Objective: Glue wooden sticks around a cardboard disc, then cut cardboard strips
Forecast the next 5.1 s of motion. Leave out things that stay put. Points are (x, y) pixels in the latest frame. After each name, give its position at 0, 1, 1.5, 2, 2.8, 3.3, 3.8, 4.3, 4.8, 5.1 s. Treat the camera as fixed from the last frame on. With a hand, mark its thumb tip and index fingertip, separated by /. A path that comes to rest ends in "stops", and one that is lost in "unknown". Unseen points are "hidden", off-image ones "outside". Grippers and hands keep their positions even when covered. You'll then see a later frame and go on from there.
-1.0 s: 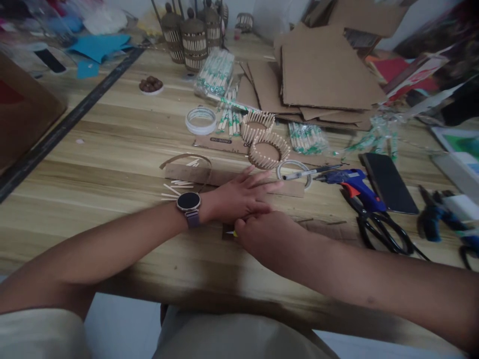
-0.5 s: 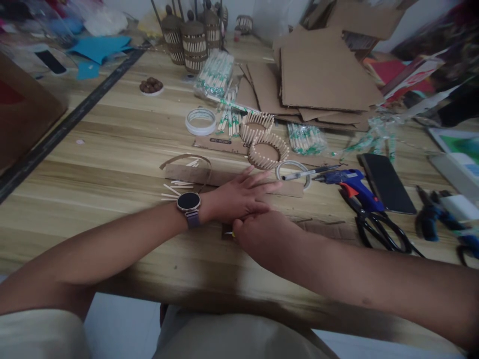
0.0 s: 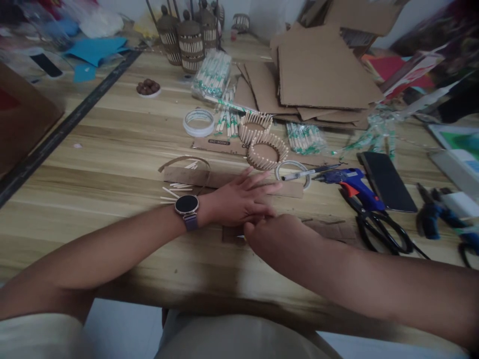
black and yellow utility knife: (244, 237) (296, 200) stops
L-shaped cardboard piece: (316, 229) (282, 229) (269, 229) (253, 251) (236, 248) (235, 264) (232, 271) (235, 275) (242, 282) (237, 281)
left hand: (258, 218)/(271, 215) (275, 229)/(263, 242) (243, 242)/(255, 225) (245, 221)/(231, 236) (228, 223)/(222, 228) (242, 237)/(234, 239) unknown
right hand: (264, 232)/(254, 234) (302, 246)/(266, 219) (298, 257)/(292, 235) (328, 248)/(306, 252) (284, 234)/(273, 237) (283, 239)/(262, 232) (277, 244)/(270, 235) (285, 245)/(277, 238) (282, 257)/(282, 253) (293, 264)/(281, 248)

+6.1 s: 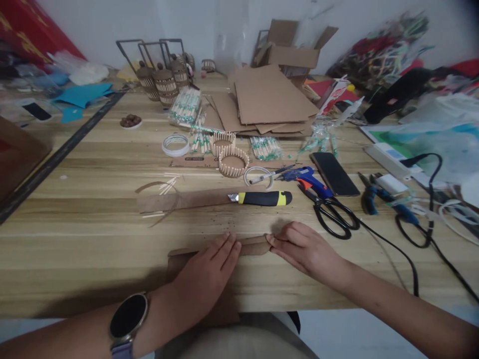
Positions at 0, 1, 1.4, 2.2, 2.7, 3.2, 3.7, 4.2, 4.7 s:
black and yellow utility knife: (261, 198) (260, 199) (262, 203) (320, 267) (339, 291) (328, 338) (310, 274) (283, 244) (271, 241)
L-shaped cardboard piece: (228, 282) (226, 273) (226, 260) (233, 210) (232, 207) (215, 211) (216, 255) (200, 269) (206, 275)
left hand: (219, 266)/(239, 248) (233, 260)/(235, 259) (228, 246)/(237, 259) (247, 268)/(265, 257) (262, 264)/(269, 247) (257, 248)/(260, 242) (239, 227)/(240, 237) (238, 230)/(233, 235) (238, 233)/(235, 236)
right hand: (273, 247)/(267, 242) (272, 211)/(269, 197) (270, 214)/(265, 201) (333, 280)/(309, 274) (344, 310)/(320, 277) (341, 355)/(322, 306) (321, 283)/(301, 262) (301, 248)/(291, 247) (303, 244)/(286, 246)

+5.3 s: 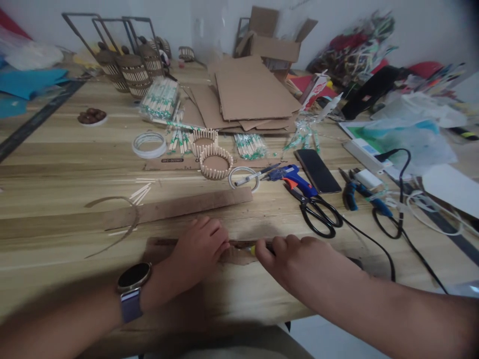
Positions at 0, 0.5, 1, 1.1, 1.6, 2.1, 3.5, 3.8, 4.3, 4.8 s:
black and yellow utility knife: (262, 248) (280, 253) (293, 253) (299, 253) (311, 254) (326, 255) (303, 244) (264, 248) (237, 248) (231, 248)
left hand: (226, 240)/(221, 246) (226, 240)/(221, 247) (227, 241)/(219, 248) (226, 241)/(219, 248) (226, 241)/(219, 249) (227, 241)/(220, 248) (222, 234)/(221, 238) (192, 242)/(193, 244) (194, 241)/(195, 248) (195, 242)/(197, 249)
right hand: (287, 253)/(266, 249) (301, 255)/(280, 248) (315, 256)/(290, 249) (321, 257)/(295, 249) (338, 262)/(307, 252) (351, 257)/(319, 250) (322, 245)/(303, 244) (283, 247)/(268, 248) (255, 250)/(239, 246) (248, 251)/(237, 248)

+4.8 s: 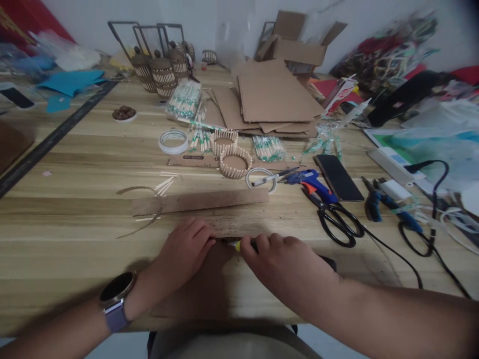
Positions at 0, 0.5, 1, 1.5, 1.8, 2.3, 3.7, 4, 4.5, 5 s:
black and yellow utility knife: (247, 245) (259, 247) (283, 251) (281, 245) (279, 241) (245, 238) (257, 239) (266, 238) (296, 239) (338, 277)
L-shaped cardboard piece: (208, 273) (207, 275) (207, 274) (220, 262) (223, 261) (222, 263) (223, 264) (223, 264) (227, 261) (212, 258)
left hand: (213, 235)/(213, 242) (214, 236)/(212, 243) (212, 237)/(211, 242) (221, 227)/(223, 232) (213, 230)/(216, 227) (214, 230)/(216, 234) (214, 231)/(216, 234) (214, 231)/(216, 234) (216, 234)/(217, 235) (174, 267)/(170, 274)
right hand: (264, 249)/(252, 245) (281, 254)/(266, 249) (307, 256)/(285, 249) unknown

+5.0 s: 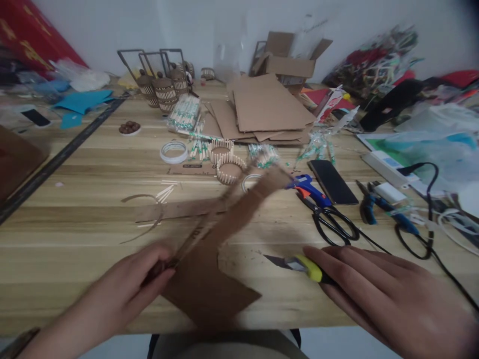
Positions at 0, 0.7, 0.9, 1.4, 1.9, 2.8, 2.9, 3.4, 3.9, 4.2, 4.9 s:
black and yellow utility knife: (322, 275) (283, 263) (274, 253) (262, 248) (285, 249) (300, 239) stops
L-shaped cardboard piece: (208, 261) (217, 235) (219, 232) (220, 229) (221, 231) (221, 229) (220, 228) (217, 235) (218, 217) (221, 204) (221, 204)
thin straight cardboard strip: hidden hidden hidden hidden hidden (242, 257) (236, 252) (265, 252) (243, 176) (204, 165) (212, 188)
left hand: (172, 269)/(168, 277) (235, 295)/(237, 294) (221, 280)/(229, 275) (213, 263)/(224, 256) (213, 267)/(222, 259) (216, 262)/(233, 257) (207, 254)/(220, 246) (196, 255)/(192, 248) (214, 235)/(219, 229) (244, 225)/(244, 229) (229, 223)/(229, 229)
right hand: (325, 281)/(302, 256) (288, 258)/(281, 255) (276, 253)/(280, 254) (273, 245)/(270, 247) (310, 242)/(302, 252) (268, 268)/(250, 253) (272, 255)/(266, 262) (327, 255)/(335, 272) (280, 245)/(271, 254) (243, 230)/(236, 246) (327, 183)/(335, 188)

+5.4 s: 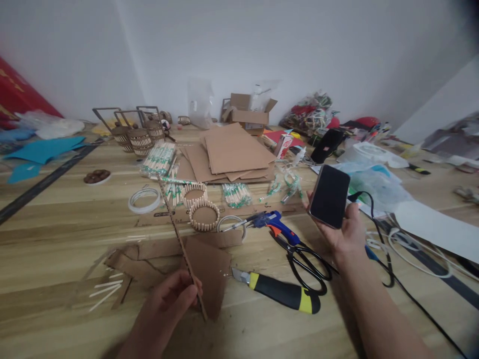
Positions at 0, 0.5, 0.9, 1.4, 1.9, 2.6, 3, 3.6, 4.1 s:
thin straight cardboard strip: (180, 242) (182, 243) (184, 242) (184, 239) (181, 237) (192, 229) (178, 236) (178, 238) (167, 240)
black smartphone: (329, 196) (322, 203) (314, 203) (297, 203) (294, 205) (287, 210) stops
left hand: (199, 281)/(199, 291) (200, 285)/(201, 290) (203, 283)/(201, 288) (200, 282)/(202, 285) (202, 282)/(201, 284) (204, 285)/(204, 278) (199, 277)/(198, 273) (197, 281)/(198, 276) (198, 281)/(196, 280)
right hand: (347, 197)/(322, 188) (342, 195)/(311, 189) (322, 195)/(302, 191) (308, 193)/(291, 195) unknown

